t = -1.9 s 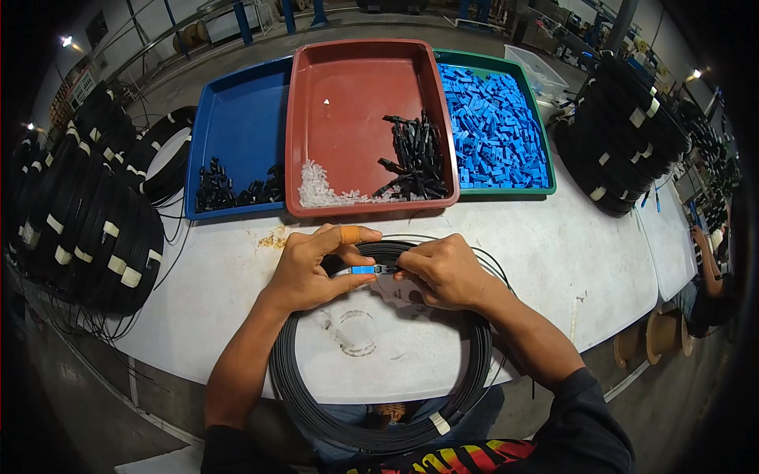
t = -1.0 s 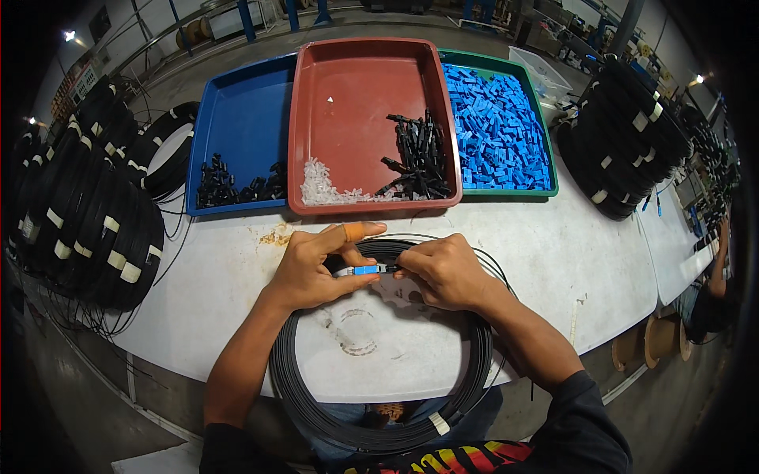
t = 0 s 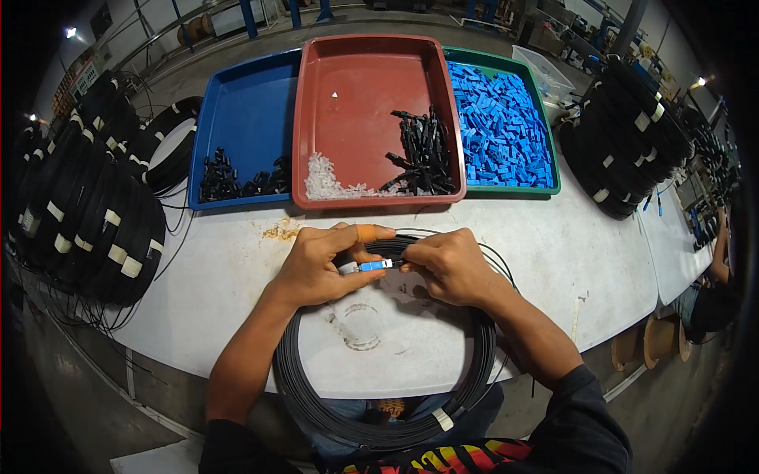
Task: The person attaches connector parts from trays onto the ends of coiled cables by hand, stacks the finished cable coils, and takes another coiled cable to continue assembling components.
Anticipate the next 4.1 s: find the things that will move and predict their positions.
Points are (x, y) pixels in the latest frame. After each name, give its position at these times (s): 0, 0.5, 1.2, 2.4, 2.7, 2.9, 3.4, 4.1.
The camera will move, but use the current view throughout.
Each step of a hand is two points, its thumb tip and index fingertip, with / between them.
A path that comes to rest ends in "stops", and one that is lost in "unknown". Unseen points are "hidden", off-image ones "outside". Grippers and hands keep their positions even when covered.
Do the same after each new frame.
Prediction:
left hand: (375, 273)/(383, 230) (378, 272)/(379, 260) (383, 276)/(373, 277) (386, 282)/(377, 283) stops
right hand: (417, 272)/(411, 264) (410, 267)/(405, 253) (412, 272)/(402, 259) (407, 275)/(400, 263) (403, 275)/(397, 263) stops

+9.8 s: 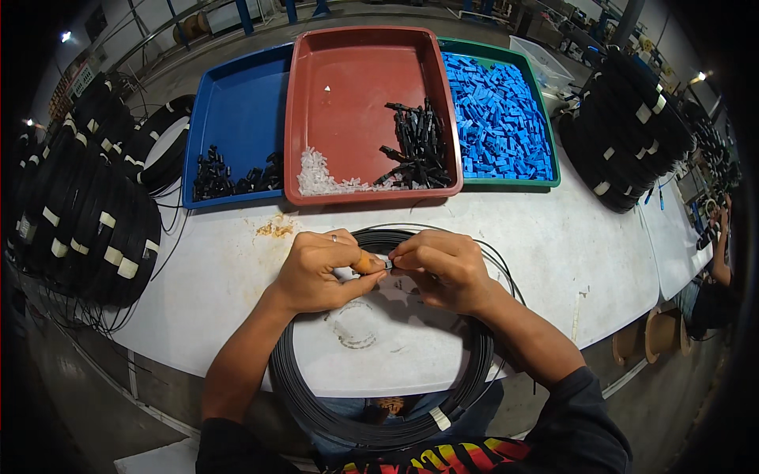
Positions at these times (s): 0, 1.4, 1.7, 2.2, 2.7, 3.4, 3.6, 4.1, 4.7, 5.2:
left hand: (377, 276)/(374, 268) (380, 270)/(370, 267) (380, 271)/(372, 271) (384, 270)/(373, 269) (384, 271)/(374, 267) (383, 268)/(371, 273) (378, 267)/(369, 264) (383, 270)/(372, 275) (378, 261)/(372, 216) (377, 270)/(375, 210)
right hand: (405, 266)/(405, 263) (410, 266)/(401, 255) (415, 262)/(408, 260) (418, 265)/(408, 257) (415, 265)/(410, 259) (418, 269)/(404, 255) (416, 260)/(406, 252) (417, 263)/(403, 254) (409, 253)/(405, 243) (402, 257)/(414, 222)

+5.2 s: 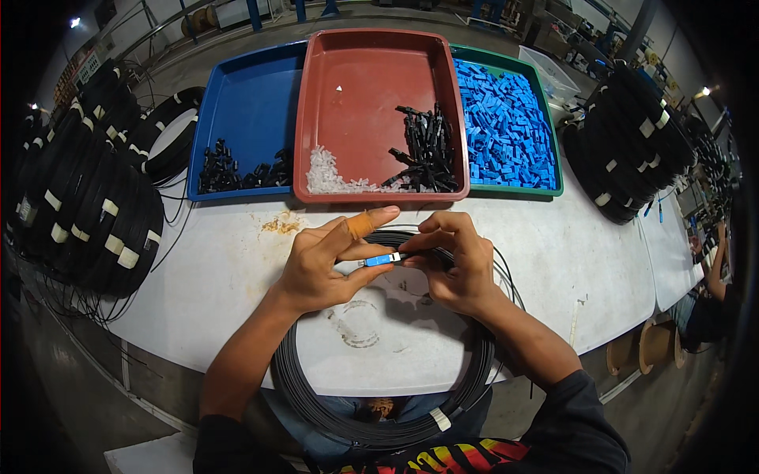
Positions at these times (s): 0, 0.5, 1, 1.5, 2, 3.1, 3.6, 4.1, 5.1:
black coiled cable: (383, 341) (384, 341) (384, 340) (384, 340) (382, 341) (363, 341) (101, 376) (409, 402) (406, 370)
blue connector housing: (378, 261) (375, 261) (378, 266) hidden hidden (341, 182) hidden (562, 365) hidden
left hand: (383, 271)/(386, 210) (384, 268)/(385, 202) (390, 272)/(400, 220) (384, 275)/(378, 273) (380, 269)/(371, 264) (308, 448)/(276, 392) (170, 462)/(108, 423) (360, 450)/outside (364, 428)/(390, 441)
right hand: (408, 258)/(423, 224) (408, 257)/(425, 220) (409, 261)/(419, 225) (421, 267)/(407, 258) (408, 269)/(411, 233) (413, 245)/(407, 211) (255, 238)/(106, 99) (476, 334)/(468, 283) (423, 246)/(424, 236)

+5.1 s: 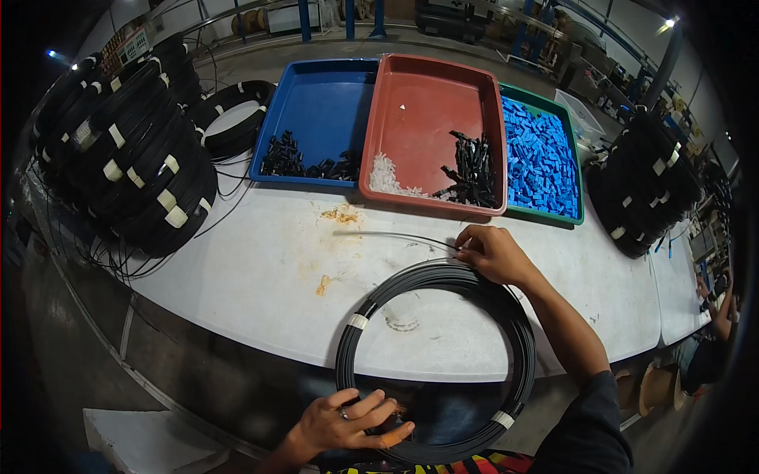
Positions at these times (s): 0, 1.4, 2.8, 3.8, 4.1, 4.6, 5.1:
black coiled cable: (435, 361) (429, 344) (424, 333) (430, 343) stops
small black connector boot: hidden hidden (313, 146) (433, 236) (434, 236) (435, 240) (446, 244)
left hand: (386, 415)/(411, 428) (356, 313)/(389, 292) (305, 151)/(308, 145) (423, 241)/(426, 229) (423, 241)/(426, 229) (424, 242)/(428, 232) (433, 247)/(436, 236)
right hand: (462, 254)/(464, 246) (417, 210)/(424, 211) (438, 245)/(439, 241) (460, 243)/(462, 240) (462, 243)/(465, 239) (461, 248)/(463, 243) (461, 250)/(458, 240)

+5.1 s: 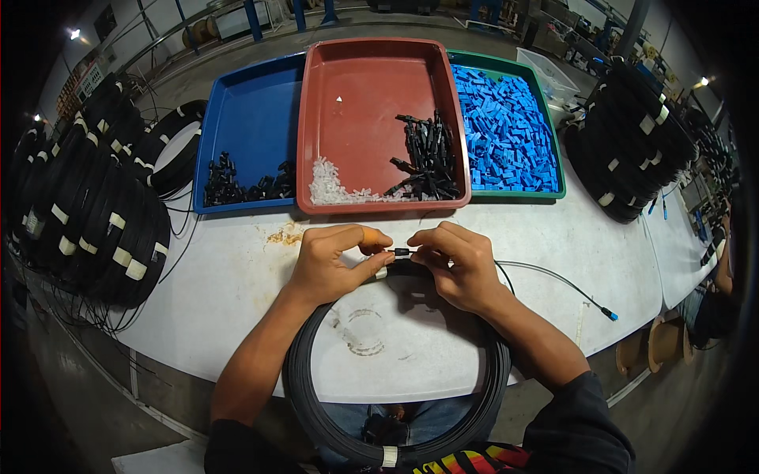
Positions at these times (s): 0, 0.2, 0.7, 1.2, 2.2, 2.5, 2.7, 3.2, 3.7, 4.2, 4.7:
black coiled cable: (396, 365) (398, 365) (399, 365) (401, 366) (406, 354) (405, 341) (402, 345) (399, 361) stops
long black connector body: hidden hidden hidden hidden hidden (410, 145) (392, 143) (397, 212) (383, 252) (391, 244) (374, 243)
left hand: (387, 258)/(388, 246) (390, 262)/(390, 252) (390, 266)/(386, 260) (385, 266)/(384, 250) (402, 173)/(413, 159) (399, 150)/(411, 142) (395, 150)/(404, 135) (385, 200)/(380, 190) (382, 259)/(388, 241) (389, 256)/(401, 234) (382, 255)/(385, 234)
right hand: (421, 255)/(415, 246) (420, 260)/(411, 247) (412, 271)/(402, 253) (411, 273)/(402, 260) (402, 281)/(399, 271) (408, 281)/(405, 272) (409, 282)/(405, 272) (417, 249)/(415, 238) (414, 269)/(409, 260) (416, 267)/(410, 255) (416, 265)/(412, 254)

